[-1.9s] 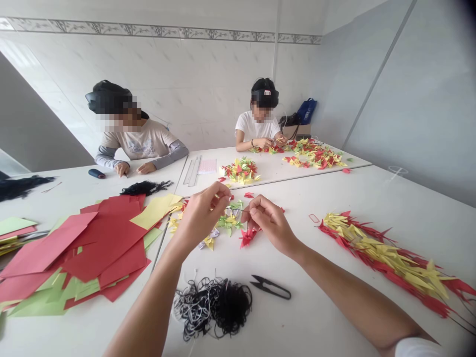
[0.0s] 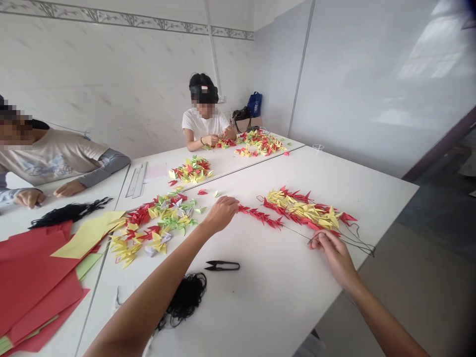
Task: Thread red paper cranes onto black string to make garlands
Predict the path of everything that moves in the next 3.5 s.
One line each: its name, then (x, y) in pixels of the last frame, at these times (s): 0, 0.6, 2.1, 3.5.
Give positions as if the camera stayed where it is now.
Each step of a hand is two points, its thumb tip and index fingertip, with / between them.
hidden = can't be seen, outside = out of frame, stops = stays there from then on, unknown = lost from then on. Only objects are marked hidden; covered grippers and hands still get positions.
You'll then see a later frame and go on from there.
red paper crane garland: (258, 214) (263, 215) (291, 226) (291, 226)
left hand: (238, 207)/(239, 214) (253, 216)/(259, 218) (205, 245)/(214, 226) (121, 231)/(125, 223)
right hand: (319, 232)/(315, 240) (322, 232)/(317, 240) (207, 250)/(206, 250) (214, 195)/(213, 195)

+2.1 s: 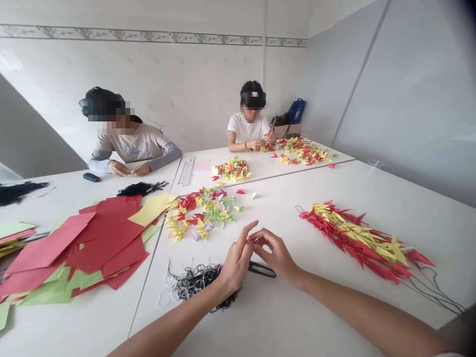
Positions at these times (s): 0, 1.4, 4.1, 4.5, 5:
tangled bundle of black and white strings: (199, 284) (199, 284) hidden (224, 247) (222, 246)
left hand: (251, 239)/(258, 223) (179, 209)/(180, 203) unknown
right hand: (252, 244)/(250, 244) (254, 193)/(253, 193) (239, 252)/(243, 255) (247, 226)/(247, 221) (235, 238)/(239, 241)

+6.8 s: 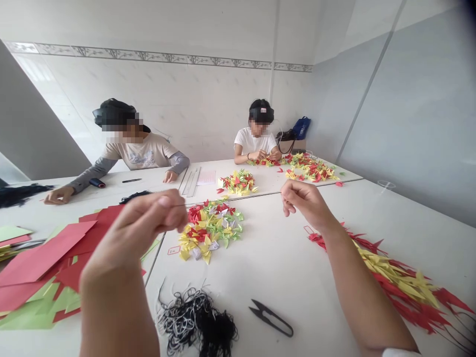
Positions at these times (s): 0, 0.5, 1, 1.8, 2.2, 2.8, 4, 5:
single black string: (237, 199) (220, 205) (222, 214) (243, 252) (238, 254) (240, 264) (235, 266) (232, 265)
right hand: (282, 192)/(287, 204) (268, 209)/(276, 217) (275, 215)/(282, 218) (258, 205)/(262, 211) (258, 206)/(262, 213) (259, 206)/(261, 211) (257, 209)/(262, 214) (257, 215)/(254, 222)

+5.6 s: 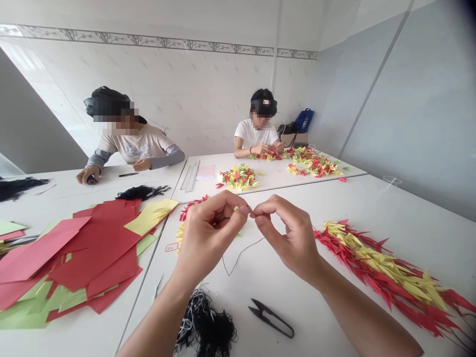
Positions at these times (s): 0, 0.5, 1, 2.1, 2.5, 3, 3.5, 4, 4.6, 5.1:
single black string: (229, 273) (229, 273) (230, 272) (231, 271) (230, 270) (234, 243) (226, 253) (228, 260) (230, 257) (231, 250)
thin sewing needle: hidden hidden (251, 209) hidden hidden hidden hidden hidden (263, 234) (251, 223)
left hand: (245, 208)/(244, 220) (246, 208)/(246, 220) (247, 209)/(246, 210) (248, 207)/(246, 216) (246, 208)/(246, 217) (219, 192)/(219, 209) (213, 190)/(215, 205) (247, 209)/(245, 221) (241, 205)/(241, 215) (237, 223)/(233, 231)
right hand: (258, 217)/(254, 224) (258, 217)/(255, 223) (259, 217)/(256, 223) (255, 219)/(253, 225) (253, 221)/(249, 226) (256, 217)/(254, 225) (256, 221)/(257, 231) (245, 221)/(245, 220) (248, 215)/(249, 218) (254, 207)/(258, 216)

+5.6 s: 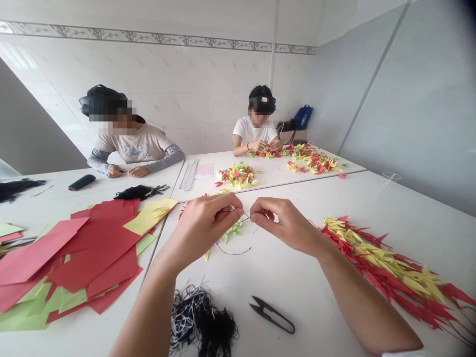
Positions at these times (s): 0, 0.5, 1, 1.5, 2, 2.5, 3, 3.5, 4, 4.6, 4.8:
single black string: (229, 253) (231, 254) (232, 251) (231, 255) (232, 256) (236, 253) (236, 252) (243, 199) (236, 196) (253, 184) (256, 183)
thin sewing needle: (252, 228) (254, 235) (251, 227) (257, 221) (254, 223) (249, 229) (256, 228) (255, 208) (267, 209) (318, 181) (332, 173)
left hand: (237, 211)/(237, 218) (244, 215)/(248, 213) (243, 212)/(244, 215) (242, 210)/(246, 208) (240, 209)/(237, 215) (249, 209)/(248, 215) (246, 210)/(247, 213) (231, 202)/(231, 207) (210, 197)/(209, 206) (188, 210)/(182, 222) (189, 213)/(182, 223)
right hand: (252, 215)/(256, 225) (251, 213)/(252, 224) (259, 201)/(259, 211) (254, 208)/(258, 213) (253, 211)/(255, 213) (255, 207)/(253, 205) (257, 205)/(256, 209) (283, 183)/(281, 191) (264, 198)/(267, 207) (331, 159)/(334, 158) (336, 159)/(341, 156)

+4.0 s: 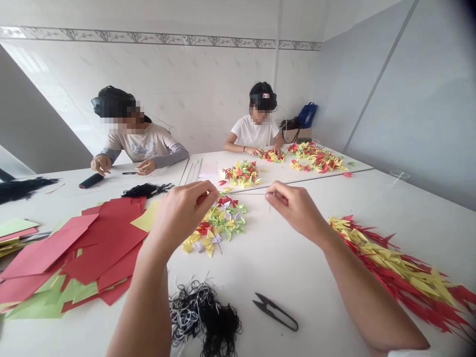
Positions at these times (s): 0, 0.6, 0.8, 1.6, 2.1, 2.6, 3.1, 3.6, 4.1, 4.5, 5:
single black string: (239, 193) (257, 181) (259, 181) (298, 221) (286, 226) (284, 194) (290, 197) (291, 198) (281, 220) (282, 220) (291, 214)
thin sewing needle: (270, 206) (322, 178) (337, 170) hidden hidden (254, 195) (255, 196) (256, 195) (254, 199) (253, 203) (252, 208)
red paper crane: hidden hidden hidden hidden (199, 205) (235, 197) (238, 197) (233, 199) (219, 252) stops
red paper crane: hidden hidden hidden hidden hidden hidden hidden hidden hidden (207, 207) (236, 206)
left hand: (214, 194)/(213, 203) (193, 207)/(186, 218) (193, 210)/(186, 220) (192, 221)/(194, 222) (193, 201)/(198, 207) (230, 190)/(233, 190) (234, 187)/(238, 192) (228, 193)/(233, 195) (210, 223)/(206, 224) (211, 212)/(209, 215) (235, 208)/(232, 212)
right hand: (267, 196)/(271, 205) (336, 156)/(340, 155) (341, 156)/(347, 153) (299, 167)/(296, 166) (273, 184)/(271, 183) (265, 195)/(259, 195) (269, 197)/(257, 197) (269, 196)/(259, 197) (262, 195)/(257, 198) (261, 196)/(256, 199) (264, 209)/(254, 208)

